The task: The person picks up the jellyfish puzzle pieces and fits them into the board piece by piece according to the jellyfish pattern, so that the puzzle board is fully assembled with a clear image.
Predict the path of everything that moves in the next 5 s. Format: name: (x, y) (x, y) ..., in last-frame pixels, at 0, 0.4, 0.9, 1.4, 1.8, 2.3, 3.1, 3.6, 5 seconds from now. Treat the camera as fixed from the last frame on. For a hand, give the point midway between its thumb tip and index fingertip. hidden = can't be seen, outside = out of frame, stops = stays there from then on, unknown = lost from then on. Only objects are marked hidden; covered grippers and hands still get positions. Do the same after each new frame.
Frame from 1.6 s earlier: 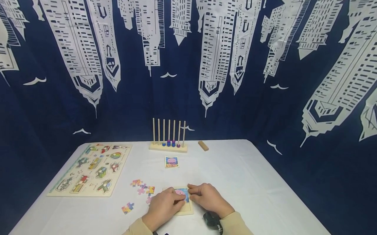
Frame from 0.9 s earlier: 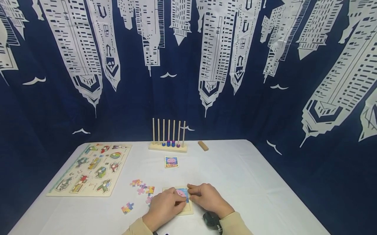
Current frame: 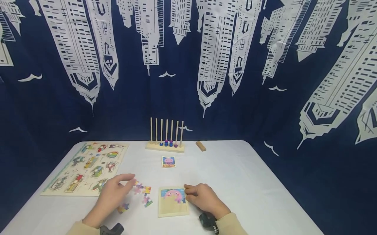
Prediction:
pink jellyfish center puzzle piece: (138, 189) (138, 189) (138, 189) (138, 189) (138, 191) (139, 196) (136, 194) (151, 198) (175, 198)
left hand: (139, 179) (133, 187) (139, 190) (141, 190) (141, 193) (141, 193) (141, 190) (155, 197) (179, 199)

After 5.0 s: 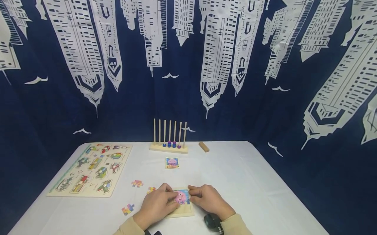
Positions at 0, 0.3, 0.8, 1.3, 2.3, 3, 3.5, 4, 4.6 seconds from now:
orange and blue corner puzzle piece: (128, 209) (128, 209) (128, 209) (128, 209) (128, 209) (128, 207) (133, 200) stops
left hand: (183, 200) (183, 200) (183, 200) (183, 199) (134, 190) (131, 209) (136, 201) (138, 202) (141, 201)

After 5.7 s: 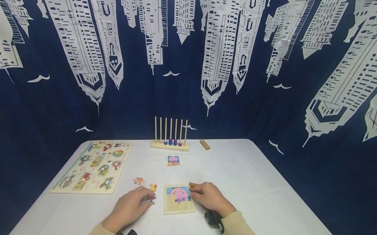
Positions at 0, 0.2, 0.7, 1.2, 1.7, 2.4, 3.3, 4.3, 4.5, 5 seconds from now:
green and pink edge puzzle piece: (151, 199) (150, 198) (151, 199) (152, 199) (153, 200) (168, 200) stops
left hand: (159, 201) (159, 200) (157, 200) (157, 200) (157, 201) (171, 200) (178, 201) (176, 205) (176, 205) (170, 198)

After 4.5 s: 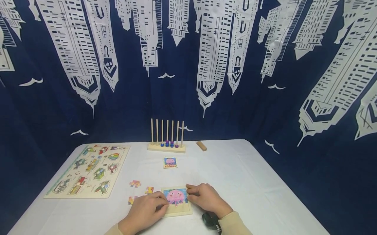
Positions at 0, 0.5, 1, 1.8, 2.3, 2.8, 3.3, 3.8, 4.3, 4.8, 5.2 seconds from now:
orange and blue corner puzzle piece: (133, 200) (133, 200) (133, 200) (134, 200) (133, 196) (136, 193) (147, 196) (163, 203) (180, 205) (185, 207) (185, 208)
left hand: (173, 207) (167, 200) (130, 176) (136, 198) (136, 197) (140, 188) (150, 193) (167, 197) (185, 198) (189, 203) (189, 204)

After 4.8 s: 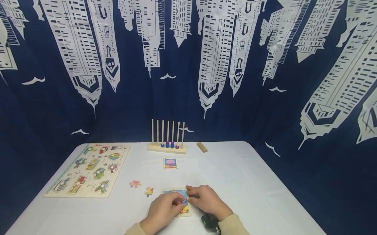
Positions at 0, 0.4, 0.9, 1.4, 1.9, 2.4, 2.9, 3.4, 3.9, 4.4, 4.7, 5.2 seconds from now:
orange and pink edge puzzle piece: (135, 184) (135, 184) (135, 184) (135, 184) (135, 184) (135, 184) (136, 184) (137, 185) (137, 188) (139, 191) (148, 194) (172, 205)
left hand: (189, 204) (189, 205) (191, 208) (180, 192) (127, 173) (134, 179) (139, 185) (141, 186) (141, 189) (144, 187) (154, 188) (175, 204)

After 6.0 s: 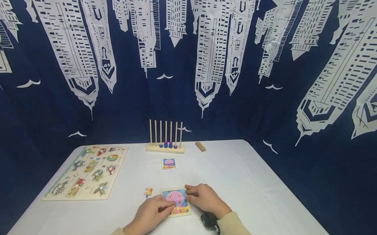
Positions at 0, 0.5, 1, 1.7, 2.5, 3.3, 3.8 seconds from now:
left hand: (179, 206) (179, 207) (180, 210) (151, 190) (153, 190) (156, 191) (155, 193)

